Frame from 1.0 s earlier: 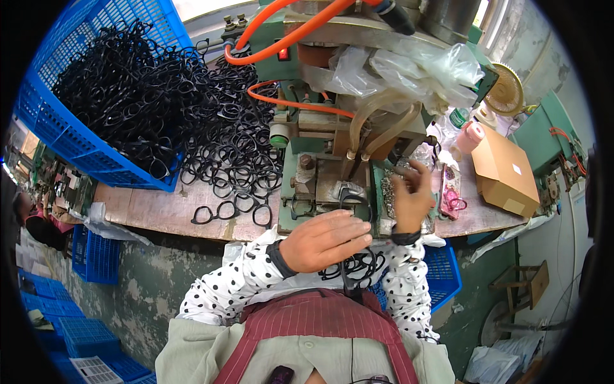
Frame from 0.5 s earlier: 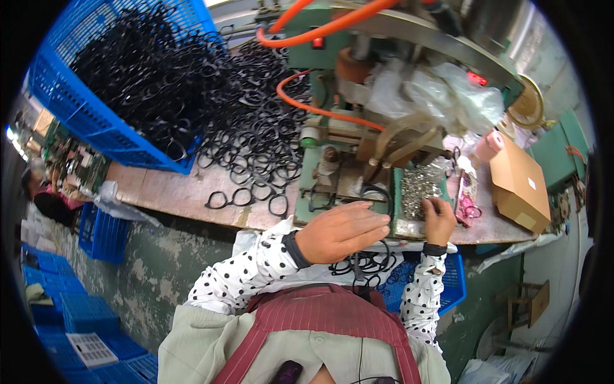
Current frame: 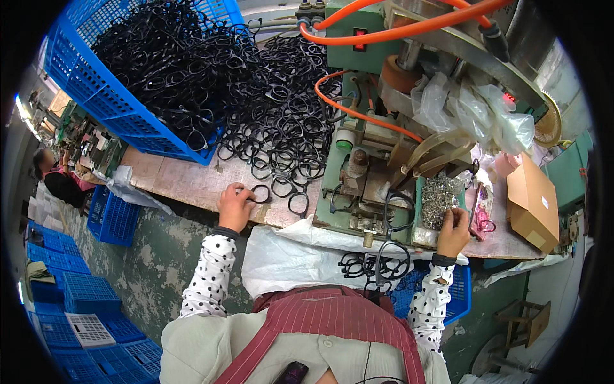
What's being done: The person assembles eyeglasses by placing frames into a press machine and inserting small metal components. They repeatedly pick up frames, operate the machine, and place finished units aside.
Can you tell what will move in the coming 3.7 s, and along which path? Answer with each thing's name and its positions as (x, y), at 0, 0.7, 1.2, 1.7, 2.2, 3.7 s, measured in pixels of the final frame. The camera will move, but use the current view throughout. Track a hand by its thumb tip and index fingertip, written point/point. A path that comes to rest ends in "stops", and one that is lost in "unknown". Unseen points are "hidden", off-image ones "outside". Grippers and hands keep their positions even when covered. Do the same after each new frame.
black eyeglass frame: (250, 194) (312, 180) (370, 199) (397, 217) (394, 236) hidden
left hand: (251, 202)/(252, 195) (310, 180)/(305, 175) (365, 235)/(383, 226) (384, 242)/(408, 237) (345, 202)/(338, 188) (372, 241)/(393, 233)
right hand: (450, 211)/(453, 209) (424, 196)/(431, 186) (395, 184)/(423, 167) (437, 210)/(445, 203) (452, 210)/(453, 206) (393, 187)/(422, 163)

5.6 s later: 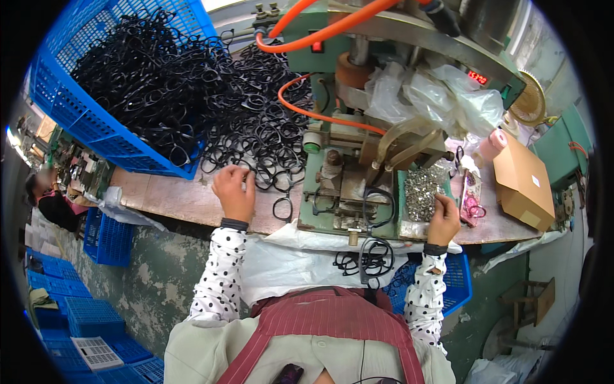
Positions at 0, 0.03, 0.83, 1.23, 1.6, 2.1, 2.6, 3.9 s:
black eyeglass frame: (241, 177) (241, 177) (306, 154) (309, 136) (315, 136) (309, 144) (372, 206) (376, 198)
left hand: (250, 174)/(246, 171) (250, 172)/(245, 169) (316, 161)/(312, 151) (312, 147)/(313, 137) (316, 146)/(316, 137) (314, 151)/(315, 142) (366, 240)/(387, 234) unknown
right hand: (440, 200)/(440, 197) (437, 199)/(437, 196) (384, 190)/(391, 178) (375, 187)/(393, 168) (384, 186)/(387, 177) (376, 181)/(398, 167) (434, 196)/(443, 187) (433, 190)/(436, 187)

